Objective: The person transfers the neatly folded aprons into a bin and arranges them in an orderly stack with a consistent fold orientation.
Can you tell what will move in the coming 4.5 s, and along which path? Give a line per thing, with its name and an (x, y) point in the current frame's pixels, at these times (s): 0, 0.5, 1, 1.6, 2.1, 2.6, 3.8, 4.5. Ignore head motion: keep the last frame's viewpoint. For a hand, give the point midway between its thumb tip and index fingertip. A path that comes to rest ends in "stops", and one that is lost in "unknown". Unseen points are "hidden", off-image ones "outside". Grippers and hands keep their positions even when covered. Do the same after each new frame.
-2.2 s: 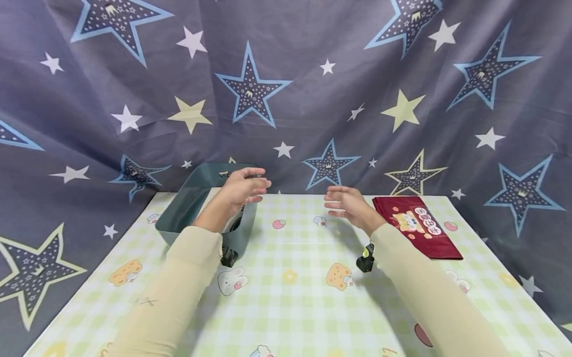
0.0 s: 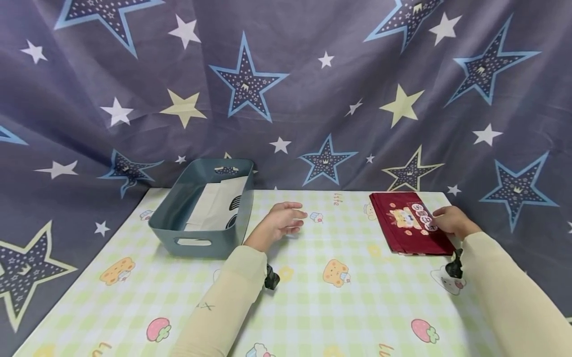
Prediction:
folded red apron with cartoon dog print: hidden (399, 223) (376, 224) (364, 225) (355, 225) stops
left hand: (298, 210) (298, 212) (298, 213) (314, 222) (317, 221) (321, 224) (319, 219) (325, 217)

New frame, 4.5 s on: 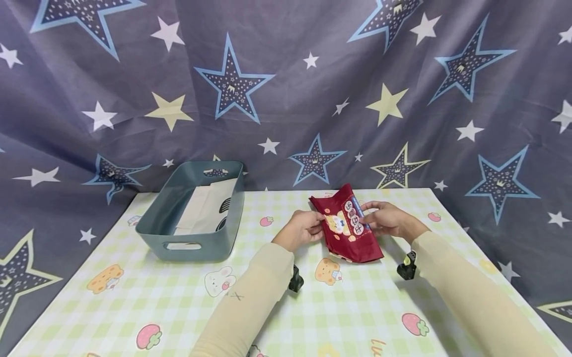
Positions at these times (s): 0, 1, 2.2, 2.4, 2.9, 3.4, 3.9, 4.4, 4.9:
folded red apron with cartoon dog print: (345, 226) (338, 220) (299, 198) (292, 197) (270, 195) (247, 192) (228, 189) (208, 186) (199, 185)
left hand: (315, 217) (309, 211) (269, 188) (260, 187) (237, 185) (214, 183) (196, 178) (179, 174) (169, 174)
right hand: (351, 215) (345, 208) (315, 188) (307, 186) (289, 184) (268, 182) (252, 179) (233, 179) (224, 179)

